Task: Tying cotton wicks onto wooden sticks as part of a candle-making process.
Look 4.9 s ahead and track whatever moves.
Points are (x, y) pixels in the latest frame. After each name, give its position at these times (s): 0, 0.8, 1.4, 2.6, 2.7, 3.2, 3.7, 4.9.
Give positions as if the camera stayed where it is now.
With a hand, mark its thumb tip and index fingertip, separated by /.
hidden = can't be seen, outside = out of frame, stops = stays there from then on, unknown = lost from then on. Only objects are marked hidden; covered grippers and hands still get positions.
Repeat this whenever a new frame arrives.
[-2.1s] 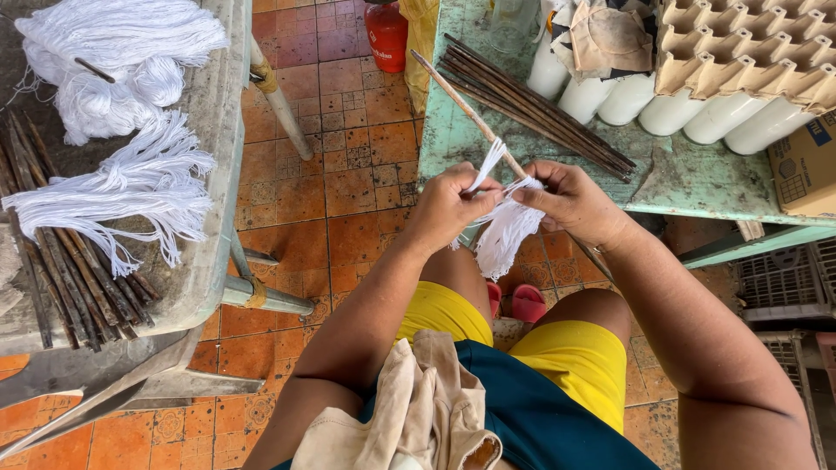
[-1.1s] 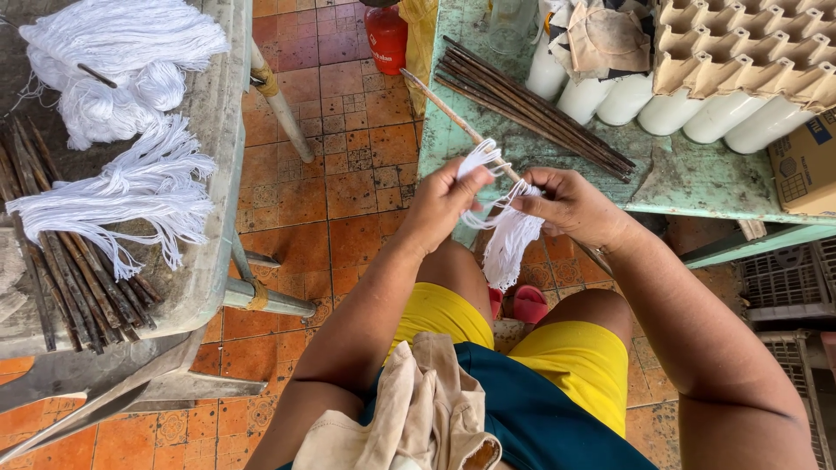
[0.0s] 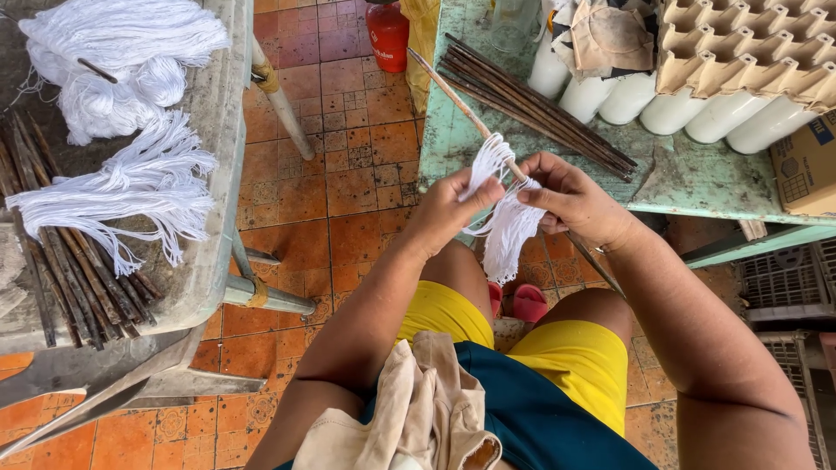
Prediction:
pointed wooden working stick: (517, 171) (520, 171) (525, 175) (575, 282) (578, 278) (604, 258) (597, 251) (567, 262)
large bundle of white cotton wicks: (511, 232) (511, 232) (517, 235) (530, 281) (534, 274) (570, 283) (586, 273) (545, 310)
small bunch of white cotton wicks: (485, 170) (484, 174) (500, 177) (555, 202) (548, 201) (617, 189) (602, 191) (542, 226)
left hand: (497, 188)/(497, 195) (494, 182)/(493, 183) (516, 190)/(507, 207) (536, 159)/(538, 183) (549, 159)/(549, 186) (531, 90)/(543, 84) (522, 87)/(529, 85) (448, 60)/(407, 77)
right hand: (518, 199)/(519, 186) (518, 197)/(520, 195) (523, 199)/(526, 201) (543, 238)/(542, 234) (545, 232)/(548, 213) (607, 227)/(598, 194) (600, 229)/(586, 194) (569, 241)/(524, 219)

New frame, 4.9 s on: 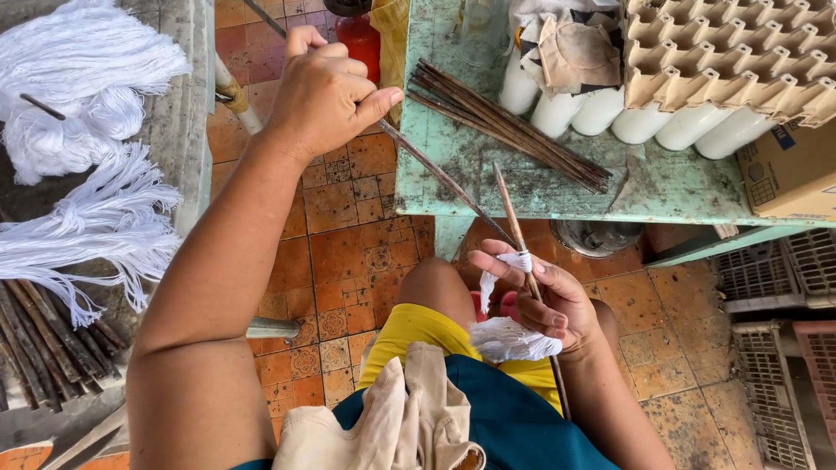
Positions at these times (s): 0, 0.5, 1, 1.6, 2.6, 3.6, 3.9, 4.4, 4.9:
pointed wooden working stick: (534, 290) (539, 293) (531, 293) (523, 291) (478, 274) (472, 208) (491, 203) (494, 198) (498, 198)
large bundle of white cotton wicks: (515, 341) (514, 347) (516, 347) (493, 326) (469, 331) (474, 252) (472, 267) (481, 255) (484, 262)
small bunch of white cotton wicks: (499, 269) (505, 274) (501, 273) (479, 273) outside (5, 244) (5, 244) hidden hidden
thin dark wooden stick: (372, 117) (390, 123) (407, 145) (515, 259) outside outside outside hidden hidden
left hand: (401, 94)/(362, 110) (407, 93)/(370, 105) (438, 135)/(395, 144) (444, 285)/(452, 261) (2, 292)/outside (494, 240)/(488, 244) (481, 241)/(472, 218) (479, 230)/(478, 220) (472, 219)/(476, 220)
right hand: (535, 269)/(490, 247) (538, 268)/(493, 251) (532, 267)/(486, 250) (533, 233)/(493, 228) (471, 254)/(445, 236) (502, 239)/(487, 191) (497, 222)/(493, 223) (498, 229)/(500, 228) (497, 227)/(500, 233)

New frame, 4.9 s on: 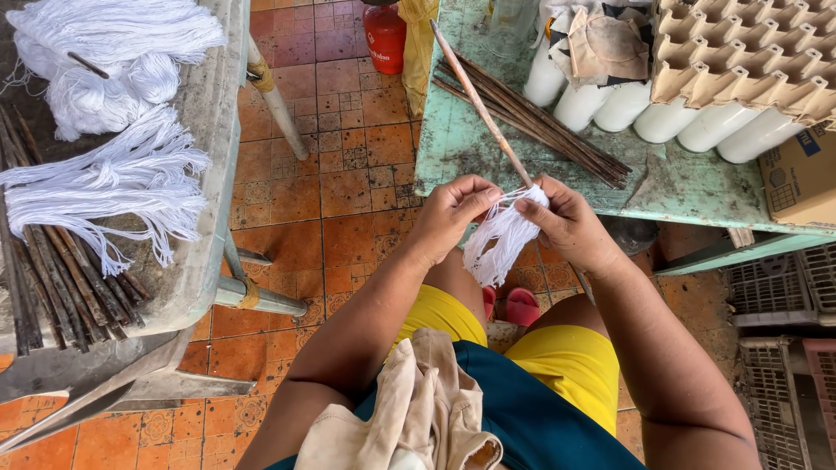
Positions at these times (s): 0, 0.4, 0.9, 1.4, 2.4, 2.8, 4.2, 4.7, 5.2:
pointed wooden working stick: (522, 174) (521, 180) (519, 186) (522, 187) (520, 190) (520, 193) (517, 184) stops
large bundle of white cotton wicks: (504, 235) (507, 241) (510, 240) (511, 241) (511, 243) (519, 247) (511, 239) stops
left hand: (496, 190)/(500, 192) (509, 209)/(507, 202) (502, 210)/(502, 181) (505, 226)/(510, 197) (513, 221)/(506, 212) (488, 173)/(487, 175) (505, 205)/(502, 208) (488, 177)/(496, 183) (507, 211)/(504, 202)
right hand: (519, 202)/(522, 209) (516, 205)/(522, 213) (520, 211)/(524, 219) (520, 212)/(525, 219) (518, 214)/(524, 221) (516, 220)/(527, 229) (521, 210)/(520, 208) (517, 211)/(524, 213) (518, 211)/(525, 214)

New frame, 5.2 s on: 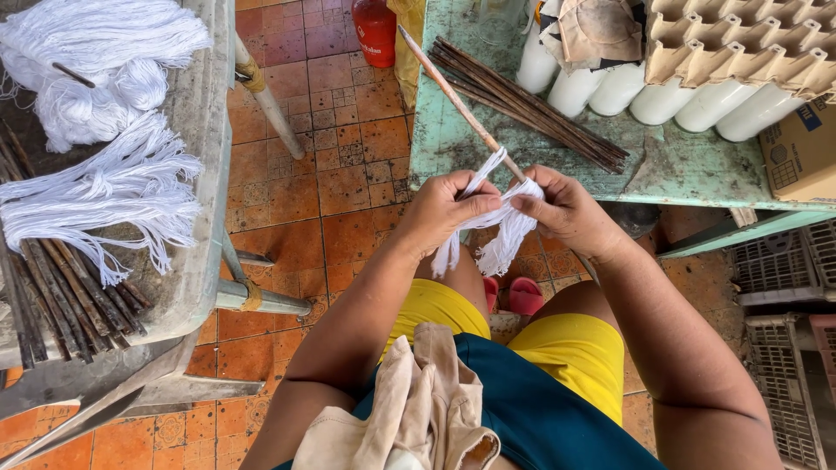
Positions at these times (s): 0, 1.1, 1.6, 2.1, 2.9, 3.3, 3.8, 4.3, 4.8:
pointed wooden working stick: (515, 168) (511, 170) (517, 153) stops
small bunch of white cotton wicks: (472, 187) (471, 176) (479, 177) (490, 176) (480, 171) (477, 168) (470, 157) (487, 168) (485, 173)
left hand: (502, 201)/(499, 192) (470, 153)/(479, 152) (502, 192)/(500, 189) (513, 199)/(504, 193) (501, 193)/(501, 187) (503, 184)/(499, 178) (474, 157)/(481, 163) (511, 210)/(508, 197) (504, 191)/(505, 186)
right hand: (514, 201)/(521, 202) (506, 198)/(518, 207) (514, 188)/(524, 200) (518, 186)/(528, 199) (521, 190)/(526, 195) (519, 188)/(526, 194) (521, 191)/(522, 193) (527, 189)/(530, 177) (526, 191)/(526, 182)

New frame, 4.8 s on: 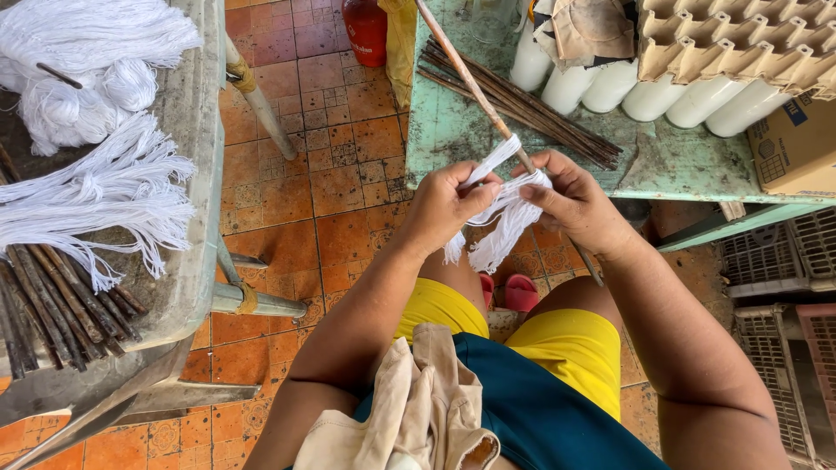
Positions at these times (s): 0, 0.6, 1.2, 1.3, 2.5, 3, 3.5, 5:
pointed wooden working stick: (517, 149) (524, 150) (513, 171) (516, 174) (518, 151) (545, 163) (531, 168) (527, 168)
large bundle of white cotton wicks: (511, 222) (516, 225) (519, 232) (519, 232) (525, 215) (566, 217) (524, 233) (529, 231)
small bunch of white cotton wicks: (481, 171) (486, 171) (481, 175) (473, 171) (461, 165) (487, 181) (487, 176) (478, 176)
left hand: (500, 189)/(501, 184) (502, 182)/(496, 189) (490, 172)/(495, 174) (481, 160)/(487, 165) (455, 179)/(462, 176) (445, 235)/(439, 206) (528, 200)/(527, 187) (489, 159)/(490, 164)
right hand: (522, 189)/(521, 180) (521, 186)/(529, 192) (510, 196)/(517, 203) (512, 196)/(520, 204) (539, 182)/(537, 181) (565, 194)/(569, 191) (549, 187)/(544, 192) (538, 192)/(539, 194)

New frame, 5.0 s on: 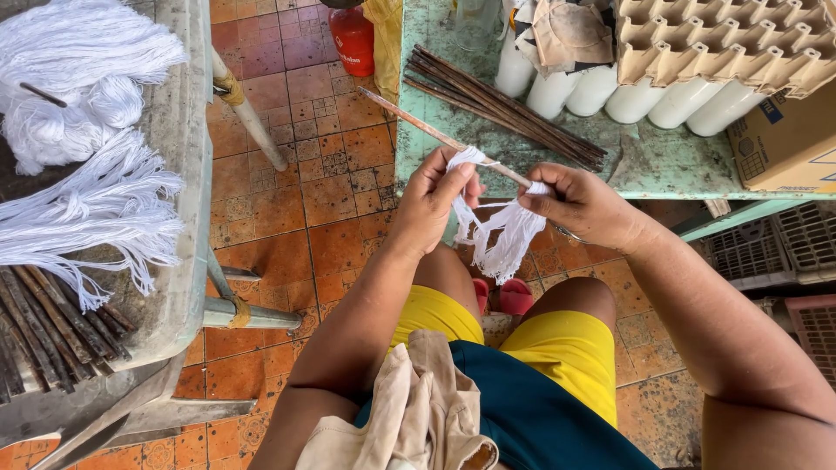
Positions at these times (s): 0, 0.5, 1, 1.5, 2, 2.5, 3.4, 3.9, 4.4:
pointed wooden working stick: (509, 174) (505, 185) (502, 183) (513, 188) (535, 279) (550, 270) (577, 257) (579, 260) (546, 264)
large bundle of white cotton wicks: (513, 235) (505, 241) (508, 234) (509, 241) (519, 293) (534, 298) (577, 279) (564, 290) (531, 321)
small bunch of white cotton wicks: (461, 183) (467, 187) (457, 186) (466, 188) (478, 226) (514, 235) (559, 215) (566, 229) (507, 249)
thin brown wooden stick: hidden hidden hidden hidden hidden hidden hidden (423, 74) (332, 80)
left hand: (471, 166)/(472, 171) (513, 212)/(505, 205) (484, 198)/(485, 166) (484, 205)/(494, 199) (448, 183)/(468, 187) (531, 171)/(547, 192) (489, 106)/(501, 100) (458, 89)/(440, 84) (383, 68)/(346, 87)
right hand: (521, 197)/(523, 199) (513, 201)/(517, 206) (525, 189)/(504, 194) (529, 195)/(517, 208) (529, 266)/(514, 270) (540, 239)/(528, 241) (575, 231)/(550, 222) (581, 239)/(573, 212) (552, 252)/(503, 231)

